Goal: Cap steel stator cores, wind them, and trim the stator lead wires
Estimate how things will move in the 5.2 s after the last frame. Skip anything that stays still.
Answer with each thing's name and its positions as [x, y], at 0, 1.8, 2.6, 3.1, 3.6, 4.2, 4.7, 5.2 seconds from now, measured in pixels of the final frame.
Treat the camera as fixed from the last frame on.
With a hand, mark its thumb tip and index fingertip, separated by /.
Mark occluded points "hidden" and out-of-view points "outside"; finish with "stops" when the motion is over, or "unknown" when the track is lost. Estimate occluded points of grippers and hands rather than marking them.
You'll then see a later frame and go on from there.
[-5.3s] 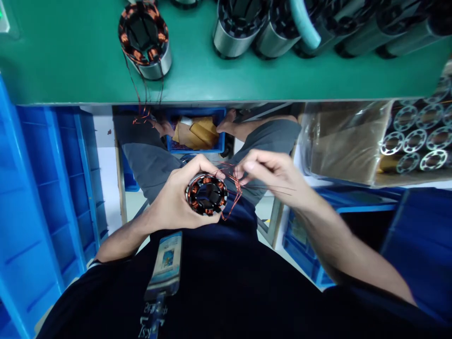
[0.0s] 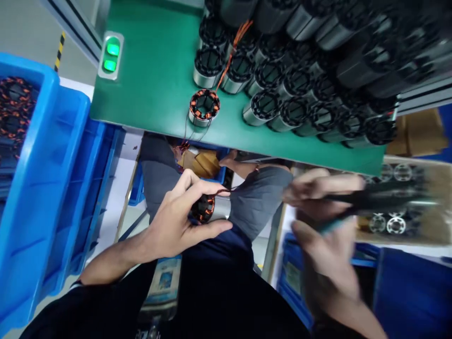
copper-wound stator: [210, 208] hidden [209, 185] [190, 171] [217, 193] [223, 195] stops
teal-handled wire cutters: [350, 212] [242, 214] [227, 196] [208, 170] [239, 204] [246, 216] [242, 211] [243, 214]
right hand: [282, 206]/[292, 191] [235, 218]/[224, 199] [220, 195]/[215, 195] [203, 163]/[203, 175] [221, 212]/[224, 206] [239, 215]/[226, 197] [236, 210]/[225, 189] [234, 209]/[225, 193]

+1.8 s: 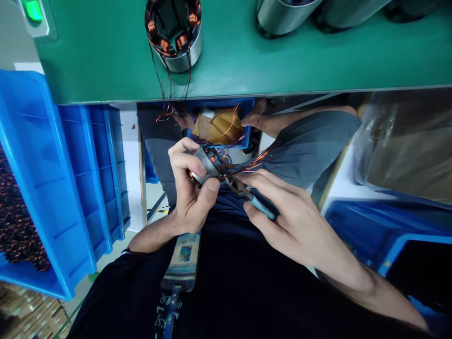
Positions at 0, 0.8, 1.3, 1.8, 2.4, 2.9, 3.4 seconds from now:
copper-wound stator: hidden [208, 161] [196, 143] [220, 170] [222, 175] stops
teal-handled wire cutters: [253, 197] [237, 171] [216, 138] [251, 181] [261, 197] [257, 189] [258, 193]
right hand: [245, 201]/[224, 180] [227, 171]/[222, 170] [206, 131]/[212, 145] [225, 195]/[231, 186] [253, 195]/[230, 175] [250, 187]/[230, 164] [247, 186]/[230, 170]

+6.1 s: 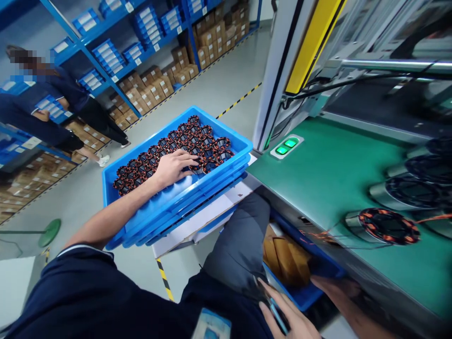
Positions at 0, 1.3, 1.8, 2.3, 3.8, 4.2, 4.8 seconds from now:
copper-wound stator: [381, 227] outside outside [361, 312] [306, 277] [361, 335] [332, 310]
teal-handled wire cutters: hidden hidden outside outside [334, 291] outside outside
left hand: [196, 173]/[198, 166] outside outside/[356, 331] outside/[357, 322] [310, 289]/[317, 277] unknown

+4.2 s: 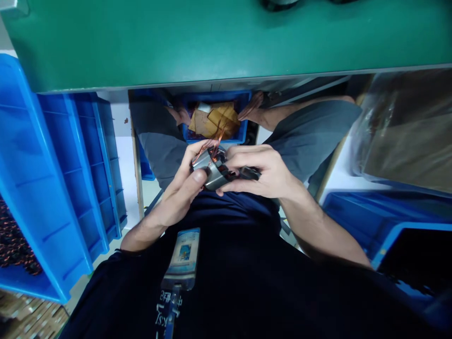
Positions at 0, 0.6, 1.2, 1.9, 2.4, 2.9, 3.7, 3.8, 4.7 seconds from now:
copper-wound stator: [211, 167] [203, 162] [210, 166] [214, 162] [217, 160] [220, 159] [218, 157] [219, 159] [214, 168]
teal-handled wire cutters: [247, 173] [342, 143] [257, 186] [254, 171] [259, 174] [255, 171] [253, 164] [255, 166] [239, 168]
right hand: [220, 194]/[223, 180] [298, 126]/[279, 149] [248, 183]/[223, 155] [243, 171]/[222, 143] [248, 174]/[231, 149] [241, 166]/[225, 150] [244, 163]/[227, 133] [245, 164]/[229, 133] [232, 168]/[211, 147]

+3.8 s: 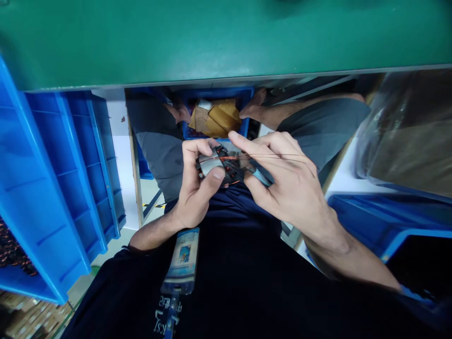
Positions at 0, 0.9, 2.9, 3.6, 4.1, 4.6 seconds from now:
copper-wound stator: [218, 165] [212, 174] [31, 195] hidden hidden hidden
teal-handled wire cutters: [256, 171] [240, 173] [15, 207] outside hidden hidden
left hand: [222, 172]/[211, 157] [208, 167]/[206, 166] [40, 192]/[33, 185] [7, 210]/[27, 192] unknown
right hand: [245, 168]/[229, 135] [232, 172]/[210, 151] [23, 215]/outside [238, 231]/[230, 159] unknown

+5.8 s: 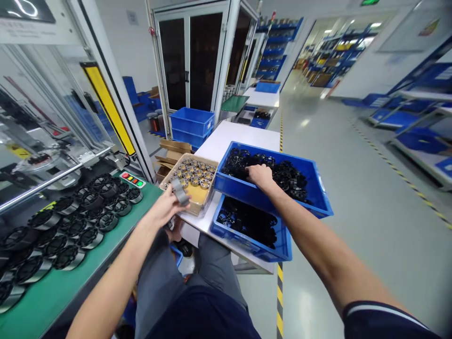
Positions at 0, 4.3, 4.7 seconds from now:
bare steel stator core: [179, 191] [161, 256] [156, 253]
left hand: [186, 196]/[183, 185] [164, 263]/[168, 243] [151, 253]/[165, 242]

